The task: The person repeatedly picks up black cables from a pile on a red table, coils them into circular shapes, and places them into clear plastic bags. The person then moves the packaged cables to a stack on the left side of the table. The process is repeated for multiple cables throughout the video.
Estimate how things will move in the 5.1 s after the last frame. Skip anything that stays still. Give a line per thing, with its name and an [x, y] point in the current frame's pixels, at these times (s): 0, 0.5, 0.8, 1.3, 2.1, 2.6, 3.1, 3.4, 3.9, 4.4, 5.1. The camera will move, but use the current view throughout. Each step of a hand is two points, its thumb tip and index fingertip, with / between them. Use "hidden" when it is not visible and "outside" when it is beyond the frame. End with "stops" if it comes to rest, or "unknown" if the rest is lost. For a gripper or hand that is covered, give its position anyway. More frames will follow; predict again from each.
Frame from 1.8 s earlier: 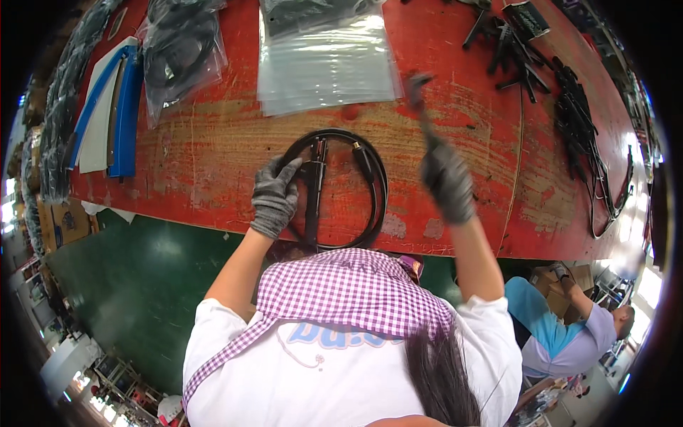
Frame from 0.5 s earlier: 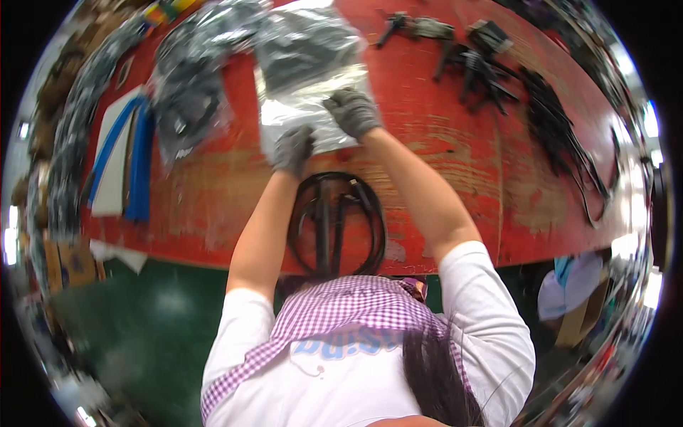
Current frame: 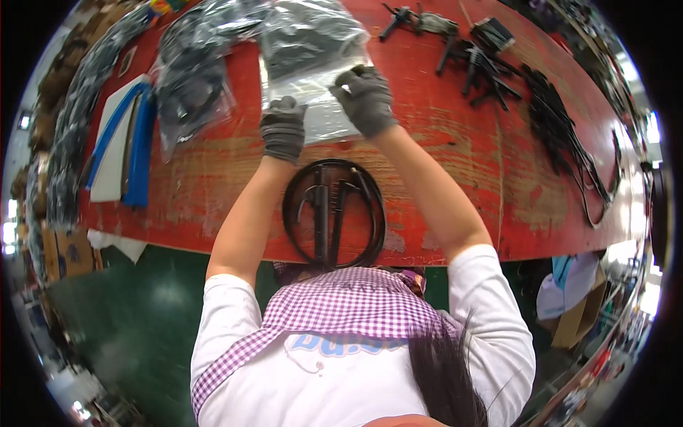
black welding cable with electrode holder: [333, 213] [333, 213] [333, 213] [333, 213] [333, 213] [329, 234] [195, 129] [198, 90] stops
clear plastic bag: [315, 96] [324, 100] [325, 97] [327, 104] [347, 168] [327, 222] [188, 117] [198, 94] stops
black welding cable with electrode holder: hidden hidden hidden hidden hidden hidden hidden hidden [573, 176] [567, 178] [483, 135]
left hand: [303, 110]/[297, 108] [292, 139]/[297, 132] [305, 143]/[308, 139] [327, 155]/[328, 144] [280, 202]/[285, 188] [259, 276]/[261, 274] [106, 147]/[104, 132] [135, 178]/[136, 173] [262, 183]/[264, 179] [289, 158]/[292, 156] [332, 145]/[334, 175]
right hand: [331, 91]/[338, 85] [376, 134]/[381, 126] [350, 133]/[353, 124] [339, 133]/[341, 122] [377, 228]/[370, 219] [403, 260]/[385, 252] [253, 52]/[240, 50] [323, 109]/[317, 103] [544, 167]/[555, 173] [517, 158]/[525, 164] [349, 233]/[350, 213]

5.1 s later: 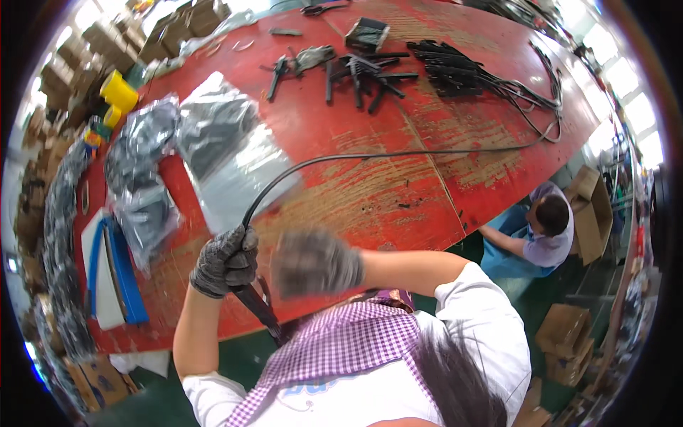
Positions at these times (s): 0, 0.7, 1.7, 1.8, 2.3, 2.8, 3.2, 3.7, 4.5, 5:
black welding cable with electrode holder: [315, 160] [218, 289] [228, 232] [253, 221] [288, 254] [294, 255] [295, 258] [290, 255] [280, 272] [276, 276]
black chipping hammer brush: [329, 83] [329, 83] [329, 83] [329, 83] [329, 83] [329, 83] [329, 83] [296, 78] [265, 274] [261, 275]
left hand: [234, 225]/[244, 246] [178, 222]/[187, 235] [233, 216]/[225, 197] [288, 238]/[276, 222] [270, 250]/[260, 249] [273, 268]/[267, 245] [271, 276]/[264, 259] [270, 277]/[263, 261] [267, 279]/[260, 265] [241, 234]/[243, 232]
right hand: [288, 284]/[275, 269] [242, 284]/[230, 265] [267, 148]/[249, 182] [299, 143]/[255, 179] [317, 214]/[312, 198] [313, 221]/[306, 203] [321, 187]/[323, 172] [313, 95]/[313, 107] [286, 220]/[285, 214] [245, 185]/[250, 180]

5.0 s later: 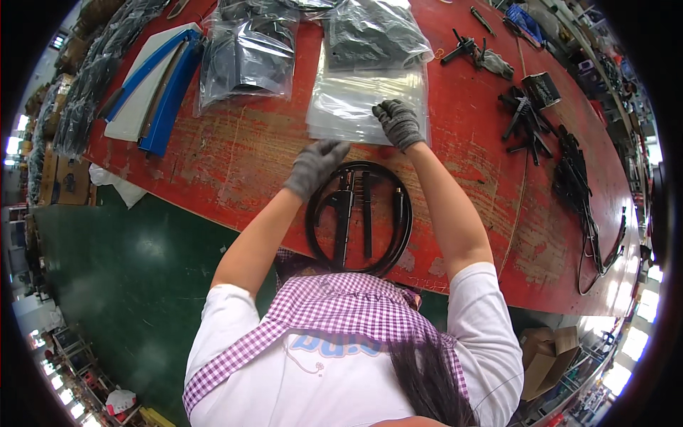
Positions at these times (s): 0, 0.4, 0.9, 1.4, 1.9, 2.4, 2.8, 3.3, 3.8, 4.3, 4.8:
black welding cable with electrode holder: [357, 218] [357, 218] [357, 218] [357, 218] [357, 218] [357, 218] [302, 100] [258, 14] [254, 39] stops
clear plastic bag: [369, 98] [377, 96] [373, 99] [377, 100] [373, 106] [357, 213] [360, 228] [248, 13] [252, 46] stops
left hand: [343, 149]/[343, 148] [371, 117]/[367, 125] [356, 120]/[355, 127] [364, 135]/[365, 121] [322, 126]/[335, 103] [302, 263]/[302, 240] [227, 241]/[236, 224] [147, 32]/[146, 29] [345, 178]/[348, 176] [332, 197]/[334, 193] [340, 190]/[342, 186]
right hand: [374, 110]/[379, 110] [382, 126]/[391, 119] [368, 141]/[380, 135] [373, 110]/[376, 105] [416, 151]/[410, 129] [388, 282]/[379, 271] [492, 246]/[486, 231] [316, 21]/[313, 13] [483, 150]/[483, 152] [564, 193]/[570, 204] [548, 197]/[553, 202]

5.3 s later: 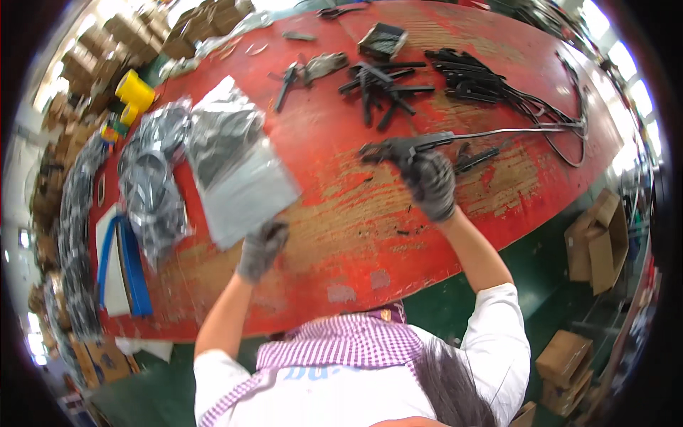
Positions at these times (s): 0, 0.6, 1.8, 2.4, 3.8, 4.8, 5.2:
black welding cable with electrode holder: [464, 136] [289, 266] [235, 275] [230, 298] [289, 270] [288, 273] [281, 283]
left hand: [285, 231]/[287, 225] [293, 266]/[294, 281] [146, 282]/[152, 296] [227, 257]/[237, 264] [257, 261]/[247, 256] [263, 282]/[258, 257] [255, 292]/[251, 267]
right hand: [405, 175]/[410, 165] [289, 315]/[279, 303] [362, 189]/[366, 189] [227, 257]/[229, 250] [321, 228]/[319, 218] [303, 243]/[292, 226] [361, 118]/[380, 111]

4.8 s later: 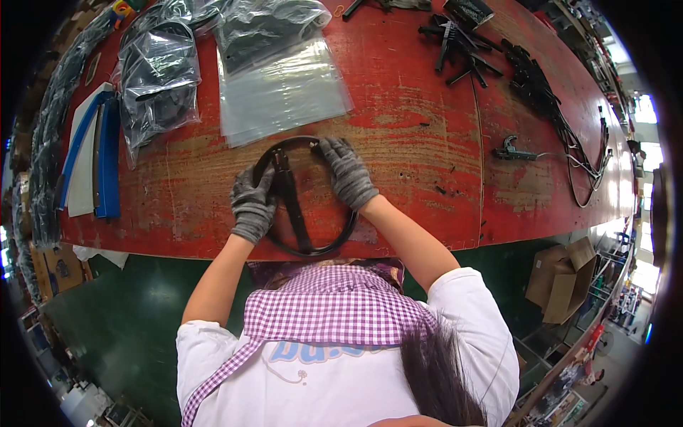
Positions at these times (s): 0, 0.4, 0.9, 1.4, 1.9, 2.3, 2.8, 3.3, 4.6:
black welding cable with electrode holder: [306, 195] [294, 205] [295, 207] [298, 213] [294, 216] [294, 216] [294, 216] [294, 216] [118, 255]
black chipping hammer brush: hidden [444, 42] [358, 126] [294, 214] stops
clear plastic bag: [283, 85] [283, 85] [283, 85] [283, 85] [279, 84] [267, 89] [268, 91] [279, 96] [125, 245]
left hand: [266, 199]/[268, 169] [254, 210]/[259, 179] [256, 211]/[260, 181] [268, 213]/[271, 185] [249, 186]/[252, 178] [265, 101]/[264, 91] [246, 121]/[252, 113] [242, 137]/[244, 123] [84, 269]/[83, 262]
right hand: [330, 165]/[324, 142] [427, 62]/[446, 64] [378, 162]/[371, 175] [301, 174]/[309, 176] [278, 90]/[286, 87] [259, 75]/[271, 72] [276, 85]/[284, 79] [338, 124]/[329, 110] [146, 237]/[133, 229]

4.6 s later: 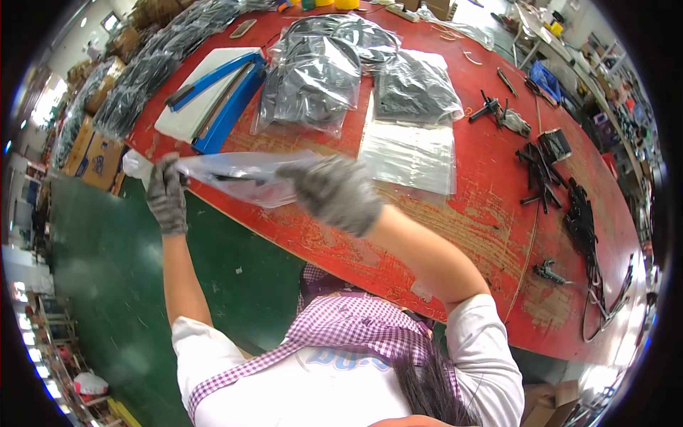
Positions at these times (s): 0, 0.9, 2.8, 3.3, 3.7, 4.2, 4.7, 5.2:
black welding cable with electrode holder: [245, 179] [267, 167] stops
clear plastic bag: [251, 178] [272, 175] stops
black welding cable with electrode holder: [562, 281] [569, 289] [451, 208] [452, 210] [400, 224] [399, 236] [399, 246] [400, 245]
black chipping hammer brush: hidden hidden hidden hidden [537, 202] [537, 202] [537, 202] [526, 218]
left hand: [173, 165]/[176, 159] [376, 164]/[382, 161] [402, 162]/[411, 143] [444, 241]/[446, 226] [397, 248]/[393, 233] [396, 243]/[396, 205] [370, 247]/[363, 217] [371, 246]/[364, 215]
right hand: [298, 185]/[287, 171] [545, 269]/[549, 267] [411, 218]/[427, 210] [487, 208]/[457, 198] [429, 234]/[441, 218] [423, 236]/[428, 214] [507, 211]/[509, 212] [532, 231]/[528, 232]

